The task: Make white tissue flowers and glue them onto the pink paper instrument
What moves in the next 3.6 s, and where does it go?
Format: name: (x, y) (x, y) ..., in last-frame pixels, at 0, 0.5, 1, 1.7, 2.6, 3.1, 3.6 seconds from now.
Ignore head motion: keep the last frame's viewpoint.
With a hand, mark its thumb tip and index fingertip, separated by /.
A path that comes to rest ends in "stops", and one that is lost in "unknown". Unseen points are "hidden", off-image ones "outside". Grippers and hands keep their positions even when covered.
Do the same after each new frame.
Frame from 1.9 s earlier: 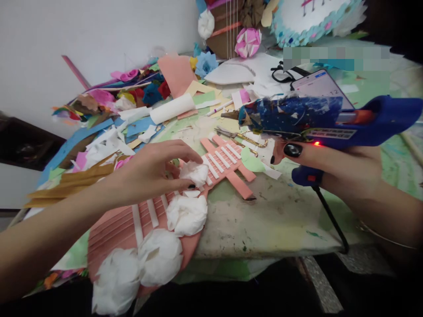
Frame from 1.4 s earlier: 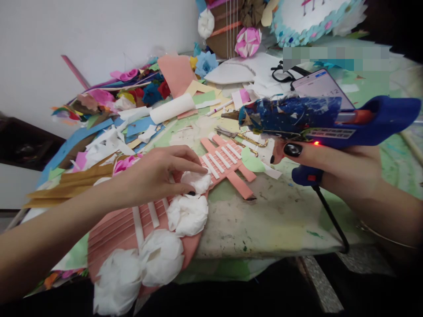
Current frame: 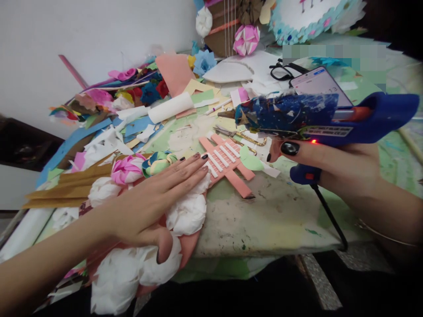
blue hot glue gun: (321, 122) (322, 121) (323, 121) (321, 120) (317, 121) (317, 119) (311, 117)
pink paper instrument: (162, 216) (162, 216) (162, 216) (162, 216) (162, 216) (162, 216) (125, 225)
left hand: (176, 254)/(209, 174) (173, 212)/(204, 159) (201, 182)/(208, 158) (202, 184)/(210, 162) (169, 178)/(186, 164) unknown
right hand: (279, 147)/(279, 134) (283, 148)/(281, 129) (282, 146)/(277, 138) (282, 146)/(279, 141) (283, 146)/(280, 145) (283, 145)/(283, 141) (279, 144)/(280, 139)

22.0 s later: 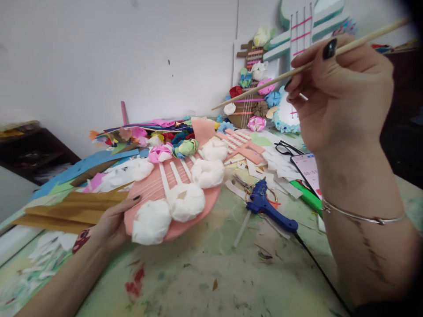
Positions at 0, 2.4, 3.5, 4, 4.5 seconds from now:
white tissue flower: hidden hidden hidden (203, 118) (167, 78)
pink paper instrument: hidden hidden hidden (193, 170) (166, 121)
thin wooden stick: (311, 66) hidden (221, 109) hidden hidden

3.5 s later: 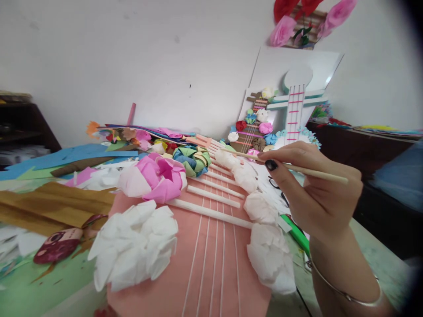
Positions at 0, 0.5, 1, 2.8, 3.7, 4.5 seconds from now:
white tissue flower: hidden (225, 146) (197, 104) (225, 139) (215, 129) (212, 131)
pink paper instrument: hidden (205, 189) (185, 137) (212, 152) (203, 153) (199, 153)
thin wooden stick: (288, 166) (357, 137) hidden (315, 120) (388, 282) (386, 293)
right hand: (271, 167)/(260, 162) (331, 147)/(331, 125) (388, 137)/(397, 112) (309, 144)/(295, 132) (380, 291)/(369, 283) (274, 255)/(273, 233)

